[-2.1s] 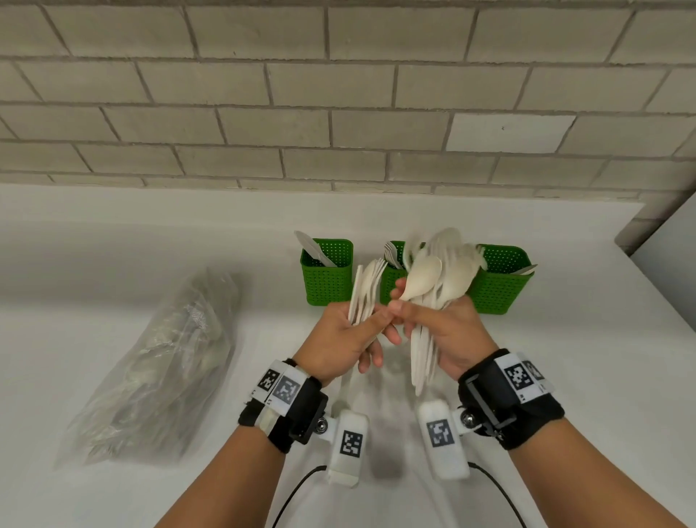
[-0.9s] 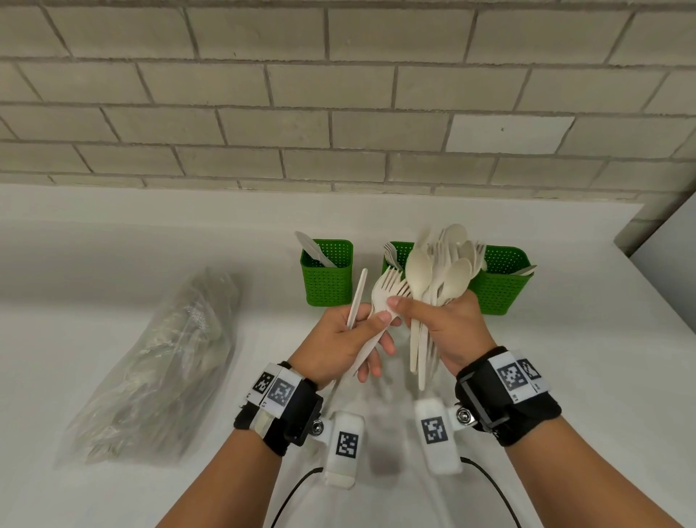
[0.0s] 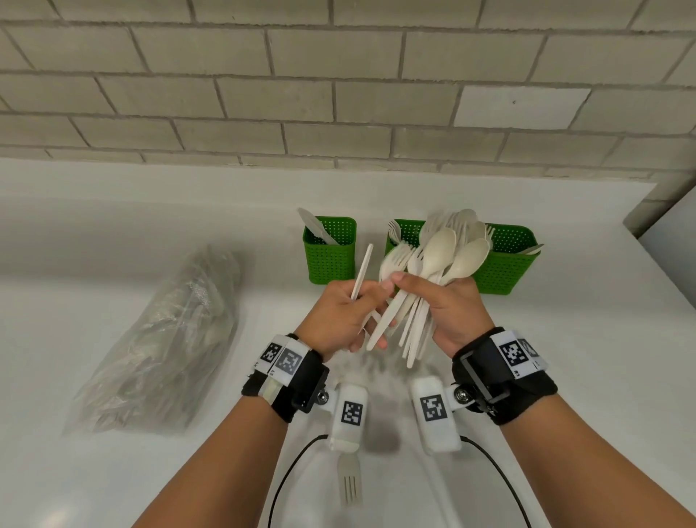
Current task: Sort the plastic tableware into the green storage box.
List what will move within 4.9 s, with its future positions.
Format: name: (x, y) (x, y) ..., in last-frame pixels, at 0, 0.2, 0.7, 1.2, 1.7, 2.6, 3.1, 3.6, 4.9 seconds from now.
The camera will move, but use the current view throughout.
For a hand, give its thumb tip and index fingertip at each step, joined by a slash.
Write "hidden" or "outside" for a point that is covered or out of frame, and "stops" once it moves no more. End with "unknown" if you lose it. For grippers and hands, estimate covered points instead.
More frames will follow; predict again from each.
bunch of white plastic cutlery: (428, 278) (420, 288) (428, 281) (414, 313) (363, 307) (302, 298) (301, 303) (321, 300) (319, 302)
white plastic fork: (349, 468) (349, 468) (349, 468) (349, 468) (349, 468) (349, 468) (362, 302) (308, 310) hidden
left hand: (391, 282)/(396, 308) (384, 283)/(396, 320) (382, 333)/(371, 328) (354, 329)/(348, 279) (387, 334)/(379, 303) (334, 309)/(326, 294) (325, 305)/(331, 292) (343, 293)/(352, 288) (341, 321)/(351, 297)
right hand: (397, 275)/(400, 266) (388, 287)/(390, 275) (399, 309)/(403, 294) (386, 345)/(390, 323) (334, 354)/(345, 316) (350, 416)/(322, 391) (379, 311)/(387, 303) (341, 312)/(332, 310) (352, 279)/(350, 295)

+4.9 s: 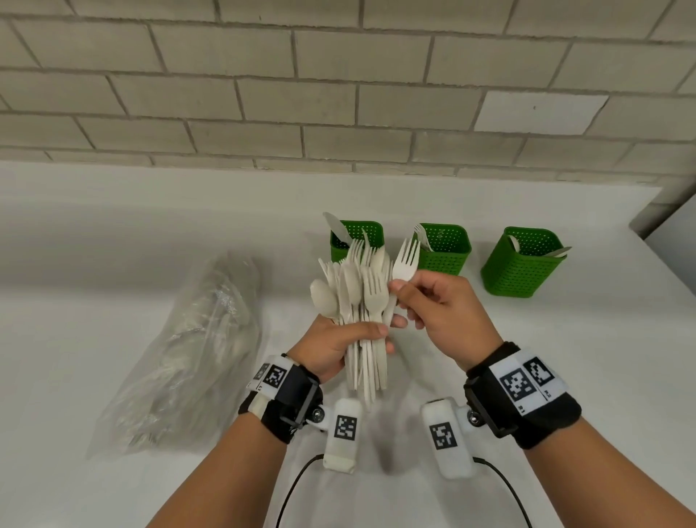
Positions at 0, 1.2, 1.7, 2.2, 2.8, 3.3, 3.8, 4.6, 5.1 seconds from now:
bunch of white plastic cutlery: (361, 308) (374, 283) (378, 282) (379, 280) (380, 278) (379, 278) (373, 273) (323, 297) (307, 293)
few white plastic knives: hidden hidden hidden (494, 220) (427, 265) (501, 223) (424, 252) (508, 246) (428, 317)
left hand: (386, 327)/(393, 302) (365, 314)/(361, 286) (390, 321)/(381, 289) (385, 313)/(366, 292) (391, 317)/(375, 290) (386, 311)/(371, 287) (377, 306)/(362, 279) (353, 292)/(349, 284) (338, 291)/(344, 278)
right hand: (396, 284)/(394, 301) (394, 301)/(385, 283) (398, 286)/(394, 270) (526, 188)/(511, 190) (397, 296)/(403, 290) (485, 195)/(474, 218) (387, 269)/(391, 285) (515, 198)/(501, 210) (416, 284)/(412, 320)

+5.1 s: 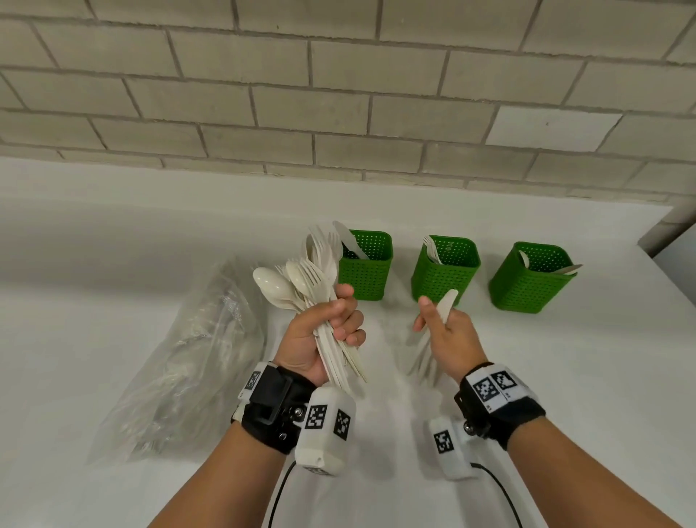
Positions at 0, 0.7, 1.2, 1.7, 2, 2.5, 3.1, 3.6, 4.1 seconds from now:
bunch of white plastic cutlery: (318, 305) (308, 293) (313, 294) (350, 299) (380, 310) (448, 313) (480, 311) (458, 304) (469, 313)
few white plastic knives: (435, 330) (416, 219) (388, 238) (382, 241) stops
white plastic fork: hidden hidden hidden hidden (431, 276) (523, 287) (546, 268) (621, 218) (541, 251)
white plastic spoon: hidden hidden hidden hidden hidden hidden (492, 271) (569, 231) (494, 289)
left hand: (349, 304)/(355, 290) (332, 282)/(329, 289) (337, 284)/(339, 285) (387, 308)/(392, 301) (416, 331)/(426, 318) (498, 335)/(494, 321) (516, 334)/(512, 318) (492, 311)/(491, 301) (505, 320)/(498, 312)
right hand: (424, 297)/(419, 333) (393, 223)/(396, 219) (389, 246)/(395, 218) (376, 261)/(375, 267) (458, 240)/(448, 248) (485, 275)/(481, 282) (514, 258)/(504, 273) (617, 186)/(602, 194) (517, 245)/(500, 252)

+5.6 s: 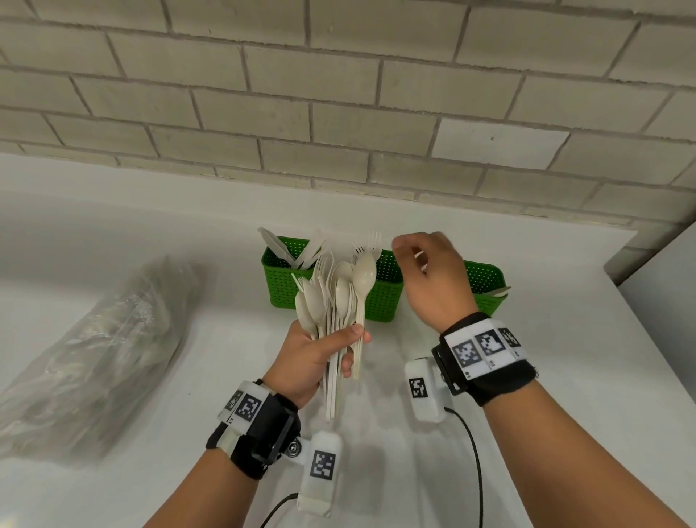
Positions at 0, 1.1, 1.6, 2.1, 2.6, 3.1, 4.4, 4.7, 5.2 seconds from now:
bunch of white plastic cutlery: (332, 318) (347, 329) (328, 325) (334, 324) (329, 320) (347, 321) (323, 323) (327, 328) (332, 326)
white plastic spoon: (361, 299) (381, 291) (495, 244) (478, 274) (478, 274) hidden hidden hidden hidden
white plastic spoon: hidden (426, 257) (561, 219) (526, 233) (489, 275) stops
white plastic fork: hidden hidden hidden hidden hidden (377, 311) (388, 266) (393, 258) (393, 258)
left hand: (359, 326)/(363, 321) (372, 346)/(370, 338) (359, 333)/(361, 325) (364, 333)/(365, 324) (361, 328)/(366, 320) (379, 329)/(373, 322) (360, 328)/(353, 324) (366, 333)/(363, 312) (359, 328)/(361, 328)
right hand: (395, 244)/(388, 246) (402, 251)/(406, 256) (544, 211)/(550, 218) (505, 228)/(506, 236) (499, 240)/(497, 219) (375, 294)/(387, 308) (390, 278)/(393, 261) (339, 309)/(344, 305) (355, 292)/(357, 309)

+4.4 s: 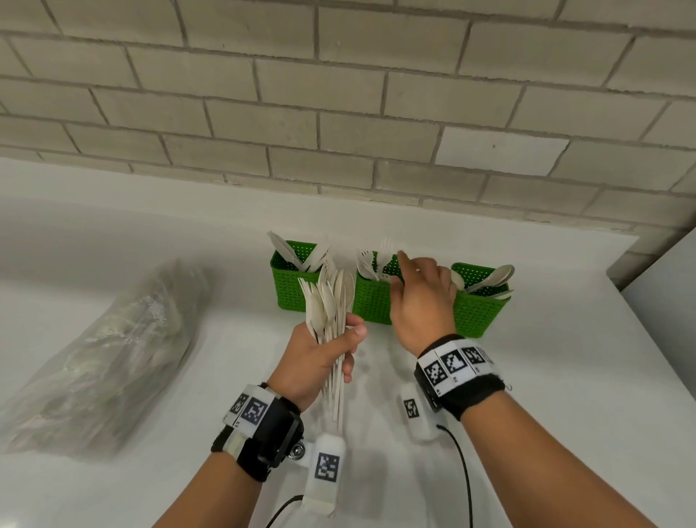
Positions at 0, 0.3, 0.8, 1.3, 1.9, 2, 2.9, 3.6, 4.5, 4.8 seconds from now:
bunch of white plastic cutlery: (331, 323) (335, 328) (339, 326) (305, 310) (268, 311) (267, 312) (261, 317) (274, 320) (286, 322) (287, 319)
pair of white plastic knives: hidden hidden (364, 318) (373, 330) (380, 302) (385, 305) (338, 224) (308, 254) stops
pair of white plastic spoons: hidden hidden hidden hidden hidden hidden hidden (277, 306) (300, 315) (302, 320)
left hand: (367, 329)/(360, 325) (373, 332)/(369, 313) (365, 328)/(367, 329) (336, 313)/(345, 301) (291, 307)/(296, 298) (292, 309)/(296, 302) (287, 318)/(292, 308) (304, 323)/(310, 316) (317, 332)/(328, 332) (315, 335)/(330, 335)
right hand: (395, 280)/(398, 264) (346, 310)/(351, 305) (362, 293)/(364, 309) (336, 372)/(351, 365) (372, 301)/(364, 325) (375, 297)/(359, 304) (313, 231)/(321, 238) (299, 294)/(300, 290) (338, 305)/(343, 280) (344, 314)/(349, 278)

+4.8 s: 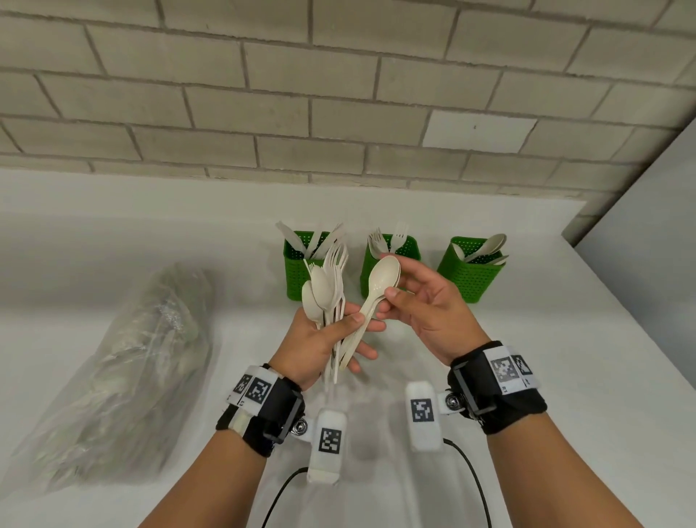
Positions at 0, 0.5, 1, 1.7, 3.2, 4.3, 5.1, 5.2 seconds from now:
bunch of white plastic cutlery: (329, 305) (342, 302) (353, 299) (348, 287) (347, 288) (338, 283) (356, 278) (357, 277)
pair of white plastic spoons: (373, 298) (393, 292) (396, 298) (478, 250) (485, 247) stops
white plastic spoon: hidden hidden hidden (345, 277) (375, 284) (461, 241) (480, 241) (483, 242)
left hand: (363, 315)/(372, 314) (370, 314)/(374, 316) (383, 312)/(386, 312) (383, 292)/(386, 292) (374, 300)/(377, 300) (362, 289)/(364, 284) (372, 282)/(379, 296) (372, 281)/(380, 293)
right hand: (386, 292)/(381, 258) (429, 261)/(421, 255) (405, 269)/(414, 259) (499, 240)/(494, 235) (401, 251)/(382, 255) (500, 217)/(492, 215) (418, 238)/(410, 240) (385, 265)/(385, 264)

